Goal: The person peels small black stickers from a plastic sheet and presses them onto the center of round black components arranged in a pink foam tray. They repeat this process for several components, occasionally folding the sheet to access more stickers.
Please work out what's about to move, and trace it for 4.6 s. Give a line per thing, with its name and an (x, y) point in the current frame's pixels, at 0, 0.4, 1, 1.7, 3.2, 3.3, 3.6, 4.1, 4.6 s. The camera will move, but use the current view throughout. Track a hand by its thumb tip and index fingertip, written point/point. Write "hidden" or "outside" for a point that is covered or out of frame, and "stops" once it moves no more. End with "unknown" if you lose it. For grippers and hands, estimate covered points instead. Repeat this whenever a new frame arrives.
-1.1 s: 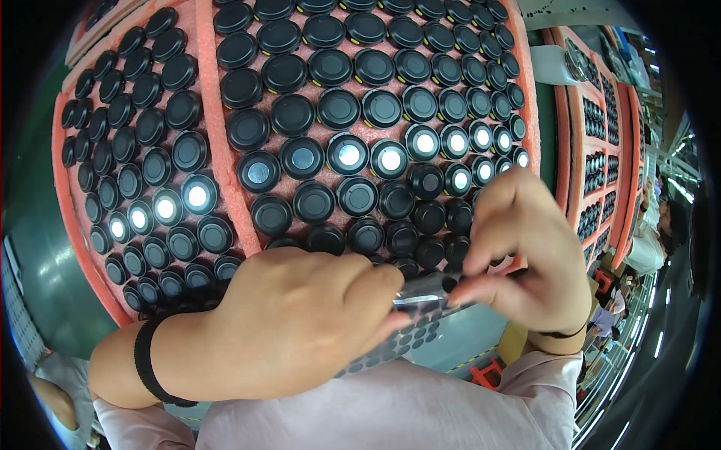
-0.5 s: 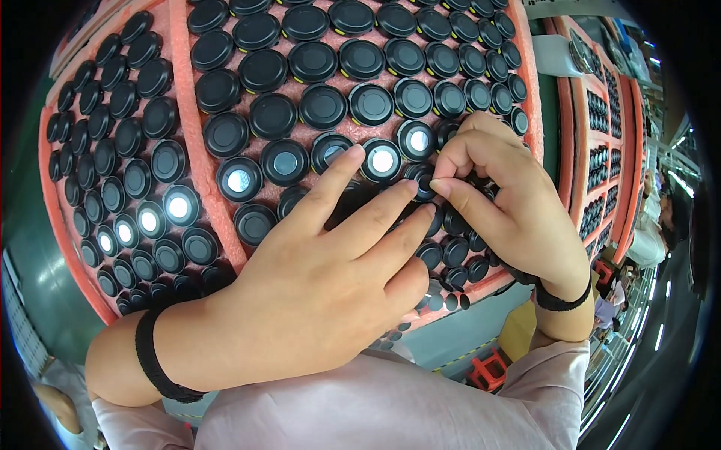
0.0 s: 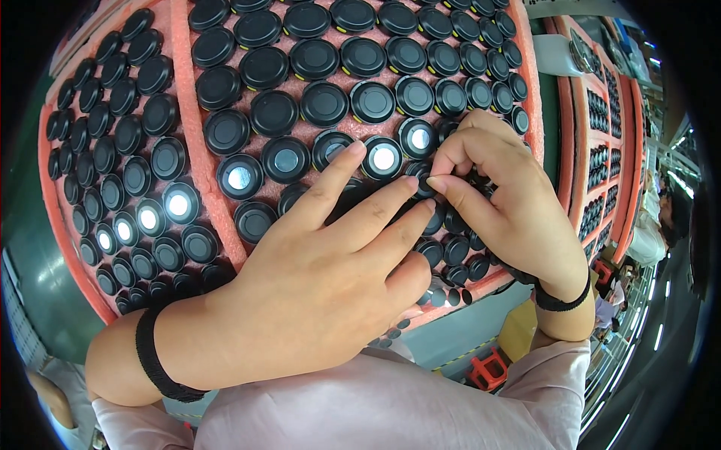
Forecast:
clear plastic sheet of black stickers: (428, 299) (429, 299) (460, 284) (471, 278) (465, 287) (465, 287) (465, 286) (466, 285) (476, 261)
small round black sticker: hidden hidden hidden (481, 264) (454, 178) stops
left hand: (387, 309)/(384, 276) (386, 311)/(383, 278) (411, 305)/(425, 259) (413, 277)/(432, 249) (421, 290)/(416, 270) (421, 290)/(417, 271) unknown
right hand: (443, 183)/(448, 174) (440, 176)/(447, 162) (465, 303)/(482, 264) (479, 269)/(495, 254) (468, 182)/(474, 174) (467, 182)/(474, 173) (465, 181)/(474, 172) (472, 176)/(475, 156) (500, 265)/(512, 245)

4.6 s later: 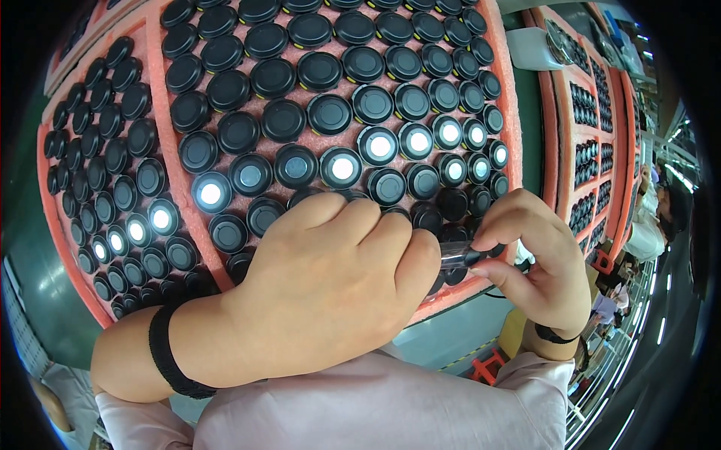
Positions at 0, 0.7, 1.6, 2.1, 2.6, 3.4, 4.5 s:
clear plastic sheet of black stickers: (448, 265) (442, 270) (446, 269) (440, 275) (472, 291) (458, 280) (487, 287)
small round black sticker: hidden hidden (472, 254) (484, 267) (470, 173) (452, 169) (456, 171)
left hand: (390, 279)/(400, 244) (386, 279)/(397, 241) (384, 279)/(398, 248) (390, 282)/(389, 250) (437, 292)/(431, 269) (419, 283)/(414, 257) (436, 300)/(429, 271)
right hand: (475, 269)/(485, 248) (468, 258)/(482, 250) (469, 254)/(479, 251) (488, 263)/(500, 259) (476, 175)/(484, 164) (463, 175)/(468, 165) (495, 291)/(501, 246)

